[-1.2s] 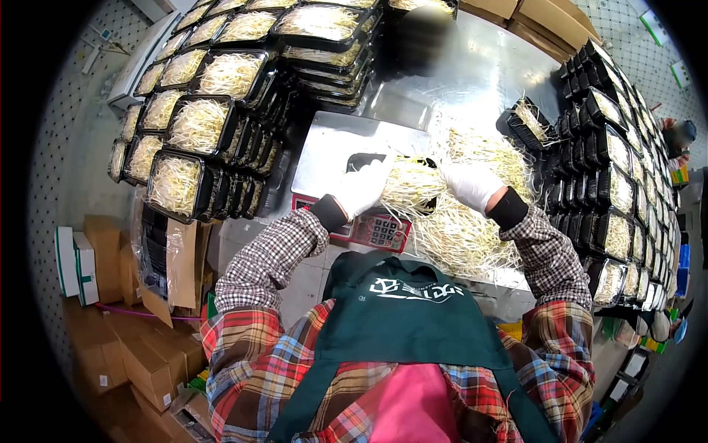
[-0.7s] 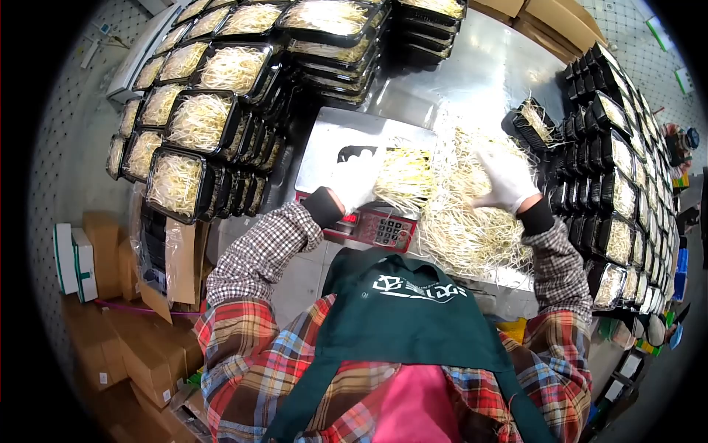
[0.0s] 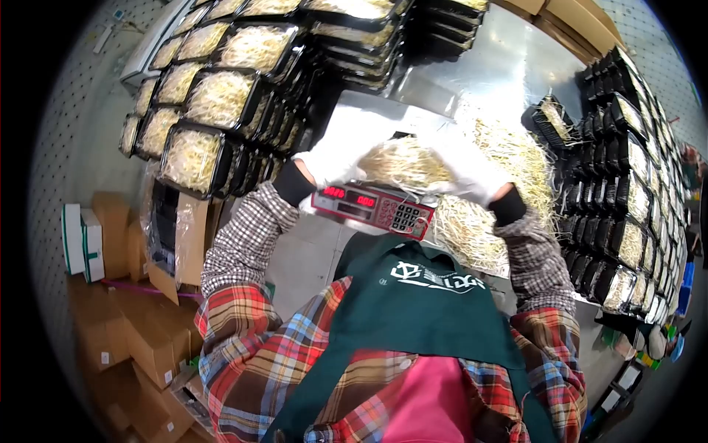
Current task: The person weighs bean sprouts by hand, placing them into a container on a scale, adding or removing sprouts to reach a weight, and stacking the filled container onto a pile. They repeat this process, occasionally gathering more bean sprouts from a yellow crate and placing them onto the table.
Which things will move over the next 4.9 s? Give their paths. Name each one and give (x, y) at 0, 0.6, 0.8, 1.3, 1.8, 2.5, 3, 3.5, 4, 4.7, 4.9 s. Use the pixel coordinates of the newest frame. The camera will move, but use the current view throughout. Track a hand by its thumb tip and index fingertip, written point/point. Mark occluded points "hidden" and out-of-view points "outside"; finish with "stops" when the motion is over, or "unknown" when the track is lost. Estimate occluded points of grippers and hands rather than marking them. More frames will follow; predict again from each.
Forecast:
black plastic tray of bean sprouts: (403, 164) (415, 160) (416, 159) (423, 161) (406, 159) stops
small handful of bean sprouts: hidden hidden hidden hidden hidden hidden (495, 179) (429, 147) hidden hidden hidden
left hand: (362, 172)/(391, 129) (405, 191)/(406, 143) (403, 175)/(423, 138) (403, 183)/(425, 138) (377, 148)/(365, 116) (404, 156)/(414, 134) (404, 158)/(414, 135) (378, 196)/(375, 197) (399, 177)/(415, 134) (409, 160)/(415, 135) (408, 156)/(413, 138)
right hand: (432, 187)/(423, 137) (444, 180)/(447, 144) (451, 168)/(450, 152) (536, 168)/(532, 159) (439, 164)/(432, 139) (439, 184)/(456, 139) (510, 178)/(506, 168) (439, 145)/(441, 136) (428, 184)/(421, 135) (414, 152)/(416, 140) (417, 150)/(415, 141)

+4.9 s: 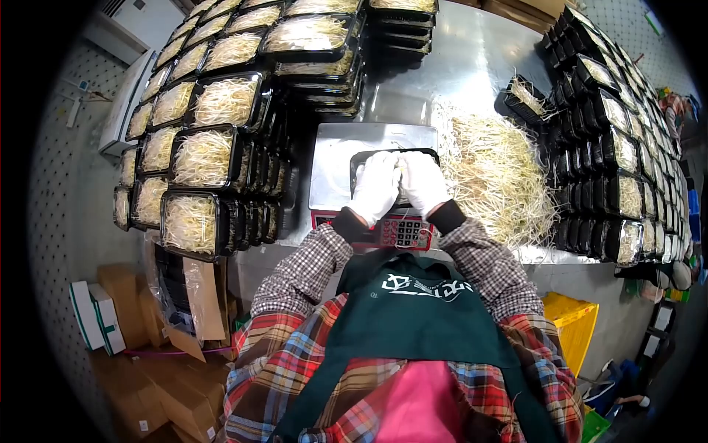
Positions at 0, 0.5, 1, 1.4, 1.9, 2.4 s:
left hand: (396, 175)/(397, 156) (388, 198)/(394, 145) (358, 206)/(355, 151) (389, 186)/(388, 154) (377, 184)/(383, 158) (356, 207)/(336, 149)
right hand: (403, 167)/(399, 158) (408, 176)/(390, 160) (464, 160)/(467, 127) (421, 166)/(418, 145) (422, 168)/(412, 148) (429, 201)/(440, 142)

